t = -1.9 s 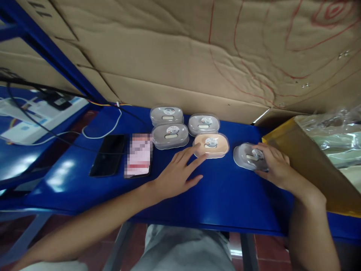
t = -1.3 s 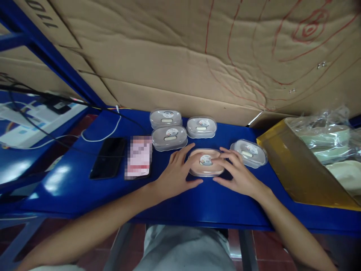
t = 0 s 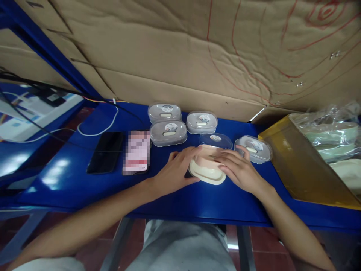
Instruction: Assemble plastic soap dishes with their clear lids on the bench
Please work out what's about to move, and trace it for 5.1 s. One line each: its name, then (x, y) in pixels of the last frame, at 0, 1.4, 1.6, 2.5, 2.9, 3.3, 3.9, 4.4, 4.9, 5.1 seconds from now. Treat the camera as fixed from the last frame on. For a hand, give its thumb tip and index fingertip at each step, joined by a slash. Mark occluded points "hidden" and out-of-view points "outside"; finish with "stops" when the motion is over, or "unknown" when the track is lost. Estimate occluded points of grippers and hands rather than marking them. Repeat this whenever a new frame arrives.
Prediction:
peach slotted soap tray: (209, 157) (216, 142) stops
cream soap dish base: (207, 172) (206, 165) (206, 165) (206, 165) (206, 165) (206, 165) (206, 165) (206, 165) (206, 165) (213, 181)
light grey slotted soap tray: (253, 150) (253, 150) (246, 167) (246, 143) (250, 135) stops
clear lid with sticker: (254, 148) (251, 140) (254, 151) stops
grey slotted soap tray: (168, 134) (168, 134) (168, 134) (168, 134) (171, 132) (178, 143) (175, 151) (180, 141) stops
clear lid with sticker: (169, 131) (169, 131) (169, 131) (169, 131) (171, 129) (178, 140) (175, 133) (170, 131) stops
cream soap dish base: hidden hidden hidden hidden hidden hidden hidden (185, 162) (176, 166) (179, 168)
left hand: (197, 179)/(201, 148) (198, 173)/(198, 175) (199, 173)/(198, 175) (199, 174)/(199, 174) (181, 145)/(182, 130) (184, 151)/(181, 132) (183, 139)/(179, 125) (189, 162)/(187, 159) (194, 179)/(192, 174) (182, 186)/(186, 168)
right hand: (219, 167)/(212, 161) (247, 147)/(249, 136) (244, 156)/(246, 154) (244, 153)/(239, 141) (243, 145)/(240, 136) (230, 154)/(226, 146) (178, 164)/(175, 153) (181, 156)/(178, 151) (187, 151)/(179, 144) (201, 178)/(191, 164)

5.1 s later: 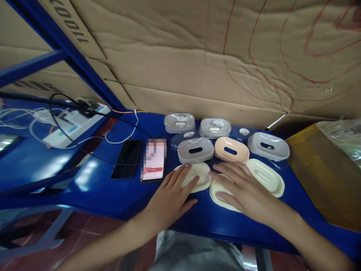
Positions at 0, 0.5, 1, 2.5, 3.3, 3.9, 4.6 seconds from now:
cream soap dish base: (228, 193) (242, 202) stops
grey slotted soap tray: (196, 151) (196, 151) (199, 159) (193, 177) (199, 185) (198, 183) (196, 183)
clear lid with sticker: (184, 139) (184, 139) (184, 139) (184, 139) (194, 153) (205, 166) (197, 181)
cream soap dish base: (193, 178) (187, 186) (183, 196) (192, 179) (198, 185) (197, 184) hidden
left hand: (196, 196)/(200, 178) (183, 202)/(185, 184) (177, 210)/(174, 190) (183, 193)/(188, 177) (189, 201)/(185, 179) (190, 198)/(181, 175) (191, 199)/(184, 173)
right hand: (216, 190)/(206, 175) (221, 183)/(212, 169) (207, 173)/(201, 154) (201, 192)/(189, 177) (197, 164)/(191, 146) (207, 179)/(199, 156) (201, 199)/(190, 179)

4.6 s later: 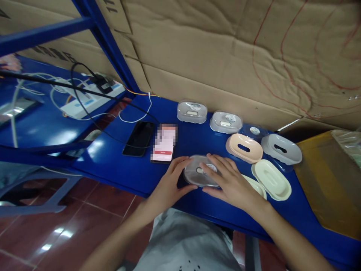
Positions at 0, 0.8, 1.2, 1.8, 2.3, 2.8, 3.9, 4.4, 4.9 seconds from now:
peach slotted soap tray: (244, 148) (244, 147) (244, 150) (232, 167) (229, 165) stops
clear lid with sticker: (253, 132) (253, 132) (253, 132) (253, 132) (253, 132) (253, 132) (240, 160) (229, 163) (228, 163)
cream soap dish base: (250, 190) (252, 193) (237, 172) (234, 167) (231, 166) (230, 165) (231, 166) hidden hidden
grey slotted soap tray: (202, 172) (204, 137) stops
clear lid with sticker: (204, 169) (205, 134) stops
left hand: (195, 184)/(193, 160) (226, 192)/(236, 172) (218, 183)/(231, 162) (216, 177)/(230, 153) (213, 175)/(227, 161) (216, 175)/(227, 162) (218, 176)/(231, 153) (220, 179)/(228, 144) (224, 180)/(232, 151)
right hand: (206, 186)/(198, 166) (245, 160)/(249, 141) (245, 164)/(248, 147) (236, 181)/(231, 160) (232, 180)/(224, 163) (256, 145)/(255, 127) (243, 177)/(246, 144) (224, 179)/(227, 153) (223, 179)/(224, 154)

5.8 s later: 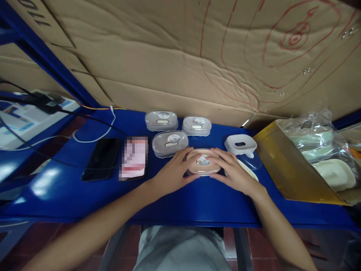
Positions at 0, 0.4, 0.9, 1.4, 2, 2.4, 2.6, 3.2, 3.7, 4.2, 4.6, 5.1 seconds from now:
peach slotted soap tray: (202, 163) (204, 153) (210, 145) stops
clear lid with sticker: (202, 160) (204, 151) (210, 143) stops
light grey slotted soap tray: (240, 145) (240, 145) (240, 145) (240, 145) (242, 145) (243, 150) (246, 155) (207, 172) (203, 168) (205, 171) (205, 172) (206, 173)
clear lid with sticker: (249, 159) (249, 159) (249, 159) (249, 159) (249, 159) (249, 159) (249, 159) (249, 159) (249, 159) (249, 159) (238, 165) (206, 169)
cream soap dish base: (248, 172) (248, 172) (237, 172) (210, 185) (208, 175) (209, 174) (209, 176) (207, 173) (204, 170) (205, 170) (205, 172) hidden
left hand: (196, 175)/(202, 155) (193, 171)/(199, 151) (196, 177)/(202, 164) (197, 196)/(209, 175) (197, 187)/(205, 166) (197, 186)/(203, 164) (196, 188)/(204, 164) (197, 188)/(204, 165) (193, 181)/(202, 163) (195, 184)/(202, 164) (196, 188)/(203, 159) (198, 190)/(206, 157)
right hand: (212, 174)/(204, 156) (212, 165)/(208, 147) (237, 181)/(234, 169) (237, 171)/(233, 157) (242, 158)/(244, 140) (242, 159)/(246, 143) (248, 169)/(250, 151) (213, 186)/(205, 168) (209, 183)/(200, 170) (246, 164)/(245, 147) (242, 180)/(240, 157) (217, 188)/(209, 166)

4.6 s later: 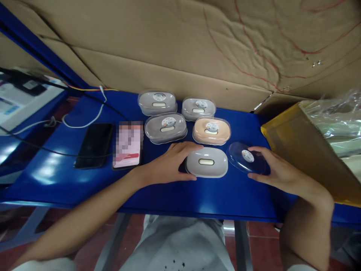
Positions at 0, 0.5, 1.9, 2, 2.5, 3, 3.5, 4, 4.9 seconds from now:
clear lid with sticker: (212, 129) (212, 129) (212, 129) (212, 129) (212, 129) (212, 129) (212, 129) (212, 129) (226, 121)
light grey slotted soap tray: (206, 163) (208, 165) (202, 155) (203, 156) (217, 160) (229, 155) (234, 157) (235, 156) (299, 157)
clear lid with sticker: (245, 157) (206, 162) (204, 154) (206, 155) (223, 160) (235, 155) (257, 139) (257, 143) hidden
cream soap dish base: (206, 163) hidden hidden hidden hidden hidden (253, 179) stops
grey slotted soap tray: (166, 129) (166, 129) (169, 128) (169, 128) (186, 139) (191, 143) (195, 146) (195, 146) (200, 151)
clear lid with sticker: (166, 126) (166, 126) (168, 124) (169, 124) (191, 137) (197, 142) (181, 127) (158, 131) (158, 131)
left hand: (195, 180)/(204, 148) (198, 182)/(208, 147) (168, 128)/(166, 119) (169, 130)/(166, 123) (183, 147)/(187, 135) (187, 156)/(193, 139) (177, 134)/(174, 120) (192, 162)/(197, 153) (195, 160)/(200, 156)
right hand: (248, 172)/(248, 148) (219, 181)/(211, 157) (208, 170)/(201, 155) (210, 170)/(202, 156) (219, 171)/(212, 157) (228, 165)/(224, 148) (252, 145)/(245, 135) (227, 166)/(221, 155) (230, 134)/(223, 116)

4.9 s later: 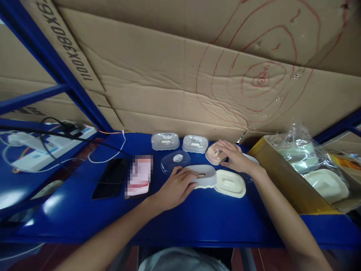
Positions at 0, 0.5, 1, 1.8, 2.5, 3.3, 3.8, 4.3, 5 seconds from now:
peach slotted soap tray: (216, 154) (216, 154) (215, 158) (228, 152) (237, 148) stops
clear lid with sticker: (217, 151) (218, 147) (229, 148) hidden hidden hidden hidden hidden hidden
grey slotted soap tray: (200, 176) (199, 178) (191, 161) (186, 164) (185, 164) (171, 181) stops
light grey slotted soap tray: (195, 144) (195, 144) (195, 144) (195, 144) (195, 144) (192, 151) (199, 145) (212, 144) (214, 149)
clear lid with sticker: (196, 141) (196, 141) (196, 141) (196, 141) (193, 142) (215, 147) hidden hidden hidden
grey slotted soap tray: (165, 142) (165, 142) (165, 142) (165, 142) (165, 142) (165, 142) (165, 142) (177, 148) (173, 148)
clear lid with sticker: (166, 139) (166, 139) (166, 139) (166, 139) (166, 139) (166, 139) (168, 139) (178, 141) (179, 144)
left hand: (196, 184)/(200, 181) (197, 188)/(200, 186) (190, 173)/(193, 170) (187, 174)/(194, 171) (184, 168)/(189, 165) (178, 160)/(182, 155) (171, 146)/(173, 136) (180, 141)/(182, 136) (176, 153)/(176, 149)
right hand: (222, 162)/(215, 148) (217, 151)/(215, 145) (214, 171)/(207, 158) unknown

